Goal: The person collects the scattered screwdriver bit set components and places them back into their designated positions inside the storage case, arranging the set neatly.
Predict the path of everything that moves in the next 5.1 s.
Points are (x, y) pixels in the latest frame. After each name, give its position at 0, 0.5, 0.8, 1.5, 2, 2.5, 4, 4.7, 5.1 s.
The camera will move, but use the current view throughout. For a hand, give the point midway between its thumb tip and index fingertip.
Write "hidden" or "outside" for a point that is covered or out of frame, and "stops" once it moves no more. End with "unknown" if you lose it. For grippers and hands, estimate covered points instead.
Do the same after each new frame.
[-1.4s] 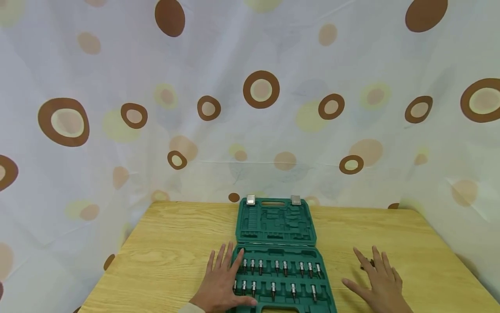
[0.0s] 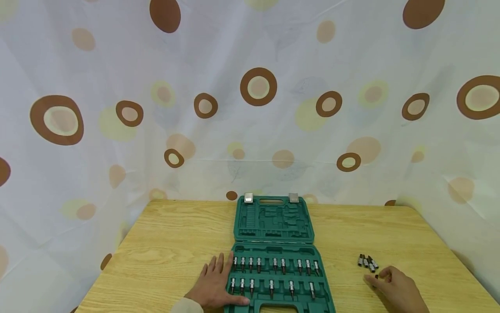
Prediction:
chrome socket with dark screwdriver bit: (377, 277) (374, 278) (376, 279) (375, 280) (369, 276) (350, 265) (297, 253) (283, 256) (274, 258)
right hand: (372, 270) (372, 276) (372, 278) (373, 278) (369, 273) (352, 262) (300, 247) (286, 249) (277, 251)

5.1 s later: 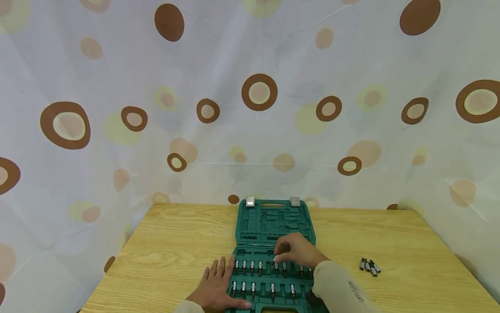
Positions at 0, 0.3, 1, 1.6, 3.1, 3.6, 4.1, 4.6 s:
chrome socket with dark screwdriver bit: (275, 261) (270, 264) (268, 270) stops
right hand: (279, 254) (273, 257) (269, 262) (270, 260) stops

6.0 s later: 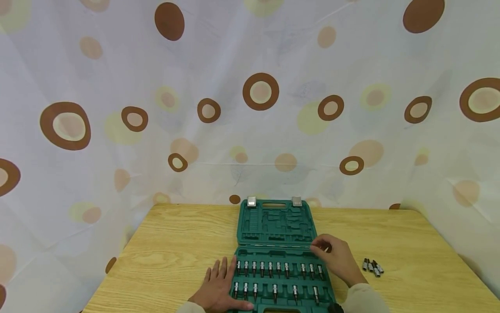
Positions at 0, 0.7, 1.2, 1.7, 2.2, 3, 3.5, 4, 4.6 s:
right hand: (313, 241) (345, 244) (366, 249) (377, 251) (382, 254) (377, 260) (378, 261) stops

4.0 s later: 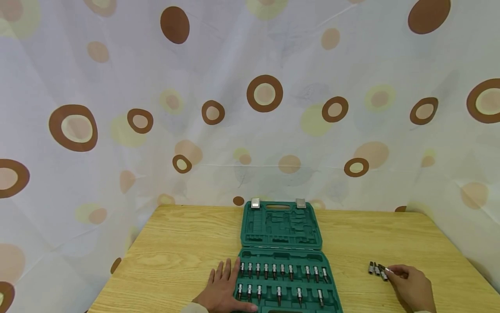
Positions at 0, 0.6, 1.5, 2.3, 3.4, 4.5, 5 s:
chrome socket with dark screwdriver bit: (385, 269) (386, 266) (388, 260) (367, 252) (331, 245) (315, 252) (310, 256)
right hand: (385, 264) (387, 262) (390, 255) (370, 248) (334, 241) (318, 247) (313, 251)

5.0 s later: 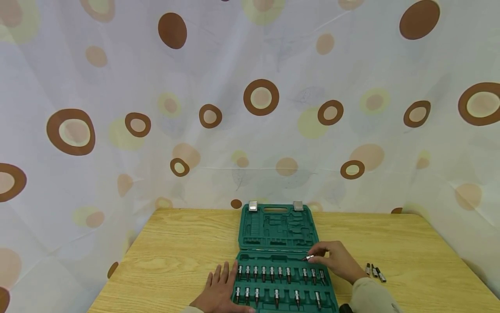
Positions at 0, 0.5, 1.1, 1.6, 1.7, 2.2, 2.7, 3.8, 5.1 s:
chrome socket with dark screwdriver bit: (308, 258) (304, 262) (300, 268) (296, 272) (296, 273) stops
right hand: (310, 253) (306, 256) (302, 262) (299, 266) (298, 267) (297, 268) (296, 267) stops

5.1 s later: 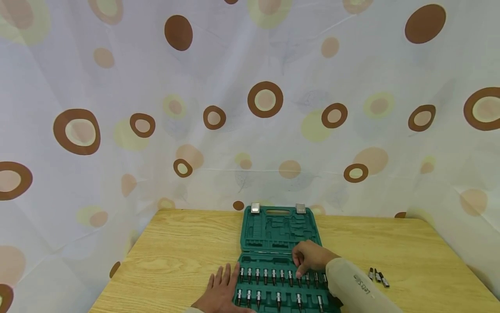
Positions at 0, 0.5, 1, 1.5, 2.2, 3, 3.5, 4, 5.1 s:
right hand: (300, 267) (300, 267) (300, 267) (299, 267) (299, 267) (306, 257) (326, 248) (357, 249) (389, 262)

